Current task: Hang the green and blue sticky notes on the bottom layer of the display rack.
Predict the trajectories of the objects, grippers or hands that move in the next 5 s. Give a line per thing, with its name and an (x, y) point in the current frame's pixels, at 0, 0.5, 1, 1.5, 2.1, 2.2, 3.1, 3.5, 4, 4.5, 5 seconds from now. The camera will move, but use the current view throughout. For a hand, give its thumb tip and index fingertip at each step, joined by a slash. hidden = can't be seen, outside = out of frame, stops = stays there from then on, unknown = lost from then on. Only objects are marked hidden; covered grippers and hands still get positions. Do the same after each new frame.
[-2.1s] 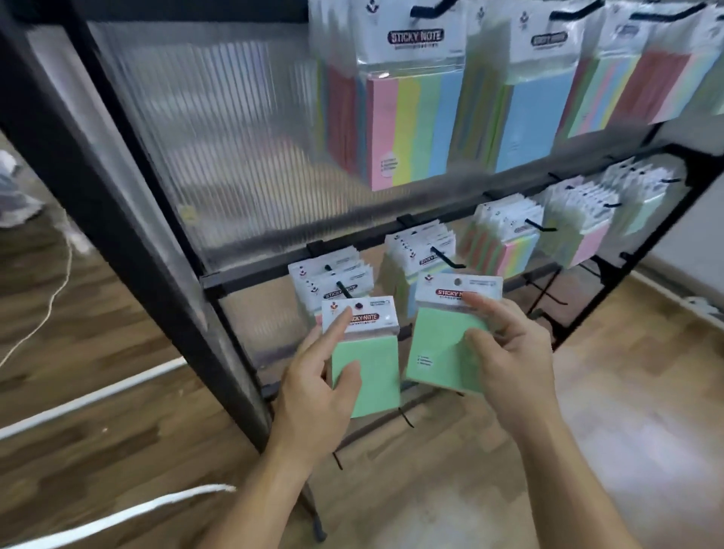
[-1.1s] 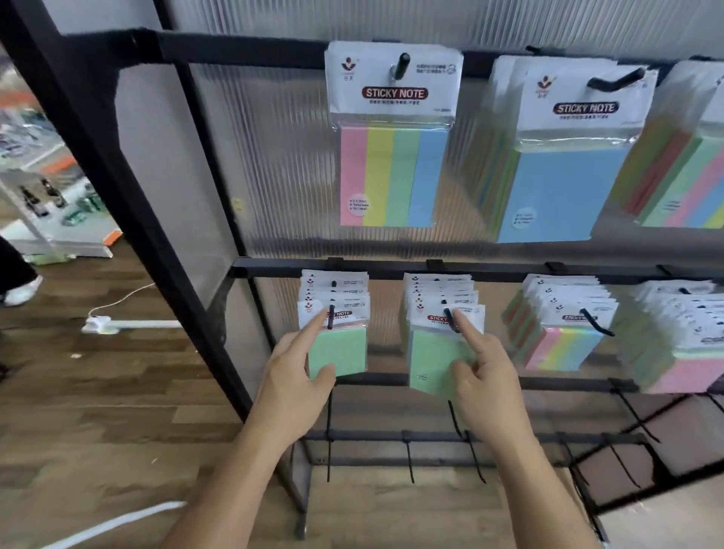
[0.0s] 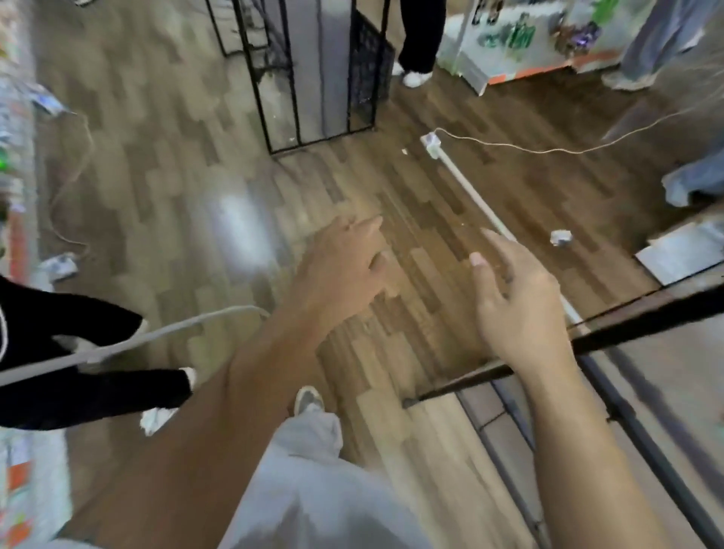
left hand: (381, 251)/(377, 216) (237, 93)/(230, 72) outside outside outside outside outside outside outside outside outside
right hand: (473, 254)/(479, 228) (294, 71)/(305, 59) outside outside outside outside outside outside outside outside outside

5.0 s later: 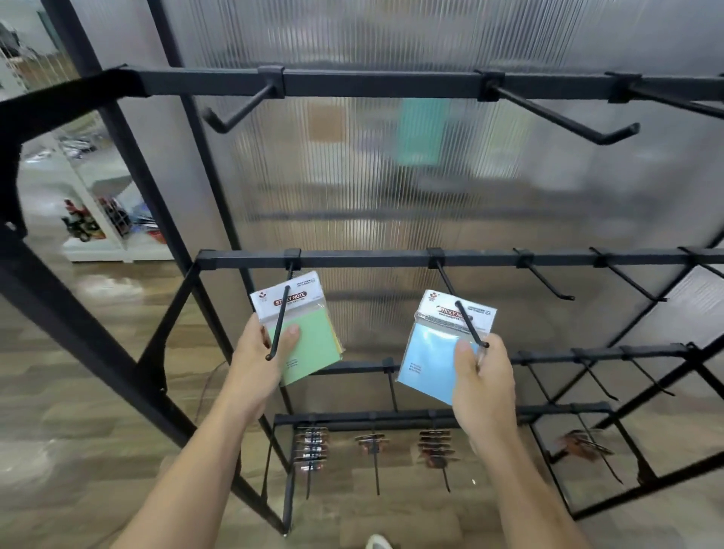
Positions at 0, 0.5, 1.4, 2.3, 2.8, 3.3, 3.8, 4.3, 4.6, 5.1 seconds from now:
green sticky note pack: (299, 328) (285, 405) outside outside outside outside outside outside outside outside
blue sticky note pack: (445, 348) (463, 398) outside outside outside outside outside outside outside outside
left hand: (299, 325)/(293, 312) (274, 396)/(280, 362) outside outside outside outside outside outside outside outside
right hand: (463, 339)/(457, 338) (487, 384)/(480, 390) outside outside outside outside outside outside outside outside

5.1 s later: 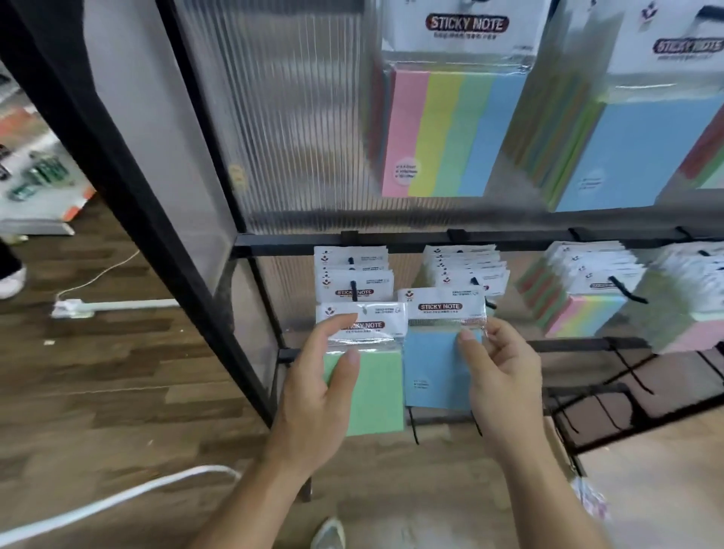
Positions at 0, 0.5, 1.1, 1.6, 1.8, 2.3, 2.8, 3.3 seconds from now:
green sticky note pack: (362, 368) (366, 372) (362, 372) (354, 354) (353, 353) (333, 377) (343, 381) (365, 377)
blue sticky note pack: (443, 349) (460, 349) (453, 350) (450, 345) (448, 348) (489, 359) (477, 346) (466, 310)
yellow sticky note pack: hidden (366, 354) (363, 354) (355, 334) (356, 333) (371, 334) stops
left hand: (355, 348)/(357, 316) (358, 356)/(362, 321) (358, 353)/(358, 311) (348, 336)/(351, 304) (345, 336)/(346, 302) (327, 359)/(326, 340) (328, 362)/(335, 339) (353, 358)/(353, 331)
right hand: (463, 331)/(456, 329) (476, 326)/(471, 327) (472, 327)/(466, 330) (470, 324)/(463, 328) (467, 326)/(464, 331) (511, 346)/(513, 304) (496, 336)/(489, 297) (487, 325)/(486, 277)

